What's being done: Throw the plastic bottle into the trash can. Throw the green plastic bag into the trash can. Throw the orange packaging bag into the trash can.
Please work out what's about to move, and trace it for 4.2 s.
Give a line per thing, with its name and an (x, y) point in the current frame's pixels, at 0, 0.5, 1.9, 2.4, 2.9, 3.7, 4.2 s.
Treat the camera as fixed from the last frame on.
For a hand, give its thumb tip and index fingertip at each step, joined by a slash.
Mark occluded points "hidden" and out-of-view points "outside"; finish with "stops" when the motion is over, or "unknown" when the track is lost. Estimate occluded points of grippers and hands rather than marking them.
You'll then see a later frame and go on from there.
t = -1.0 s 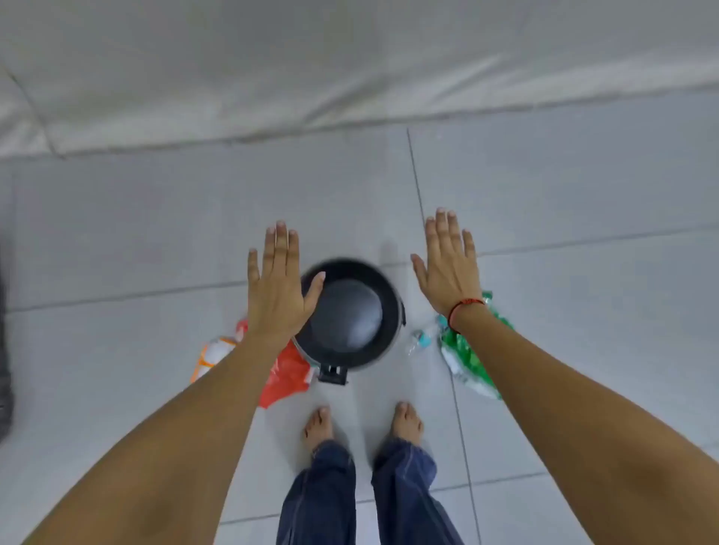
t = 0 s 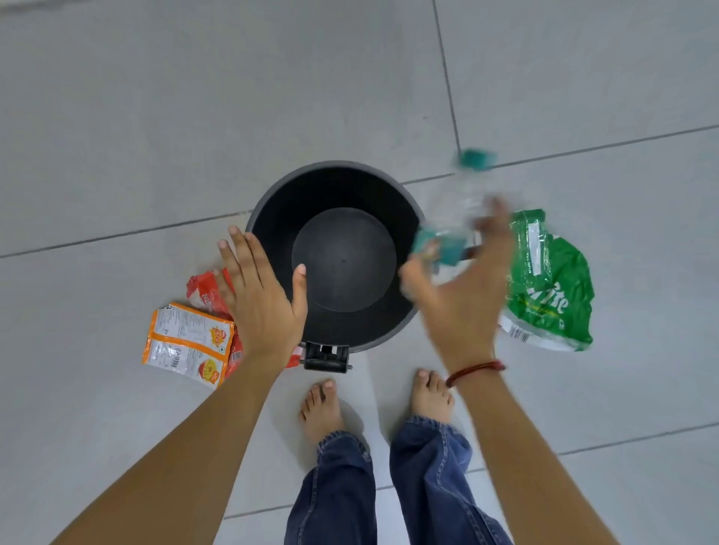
clear plastic bottle with teal label: (452, 219) (348, 281) (348, 281) (348, 281) (348, 281) hidden hidden
small green plastic wrapper: (529, 249) (529, 249) (333, 257) (343, 253) (343, 253) hidden hidden
green Sprite plastic bag: (550, 301) (550, 301) (550, 301) (550, 301) (476, 255) (348, 244) (318, 223)
left hand: (299, 264)/(247, 234) (294, 265)/(247, 235) (279, 266)/(245, 233) (290, 265)/(248, 234) (289, 263)/(248, 232) (284, 263)/(246, 231) (216, 304)/(174, 295)
right hand: (418, 256)/(488, 201) (394, 215)/(399, 199) (360, 279)/(351, 226) (448, 298)/(495, 255) (458, 261)/(462, 247) (303, 295)/(306, 268) (355, 231)/(374, 181)

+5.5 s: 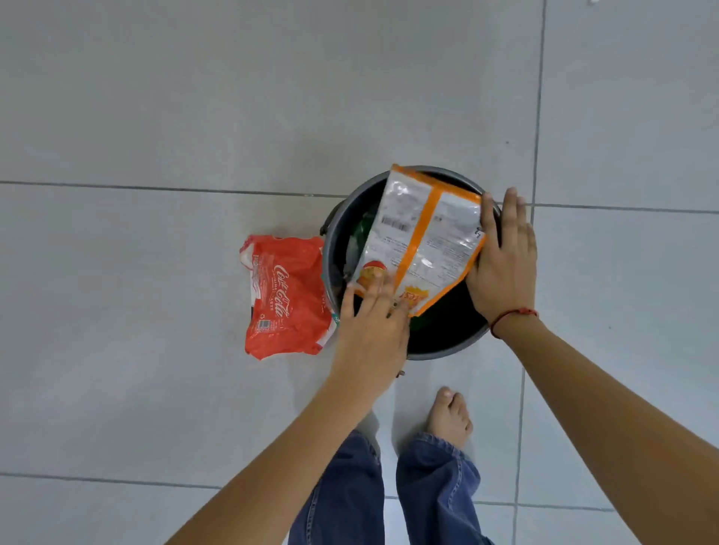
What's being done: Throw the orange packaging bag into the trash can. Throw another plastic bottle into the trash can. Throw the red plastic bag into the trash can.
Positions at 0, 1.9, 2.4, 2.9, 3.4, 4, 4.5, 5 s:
orange and white snack packet: (418, 239) (403, 271) (403, 271) (403, 271) (403, 271) hidden hidden hidden
clear plastic bottle with teal label: hidden (374, 395) (394, 344) (429, 257) (429, 257) hidden hidden hidden
red Coca-Cola plastic bag: (288, 296) (288, 296) (288, 296) (288, 296) (292, 300) (387, 257) (416, 258) (428, 261)
left hand: (398, 323)/(398, 317) (426, 446)/(434, 433) unknown
right hand: (471, 236)/(490, 198) (464, 231)/(492, 195) (463, 233)/(490, 196) (472, 234)/(491, 196) (437, 254)/(488, 195) (466, 235)/(489, 197) (460, 234)/(489, 195) (459, 240)/(487, 199)

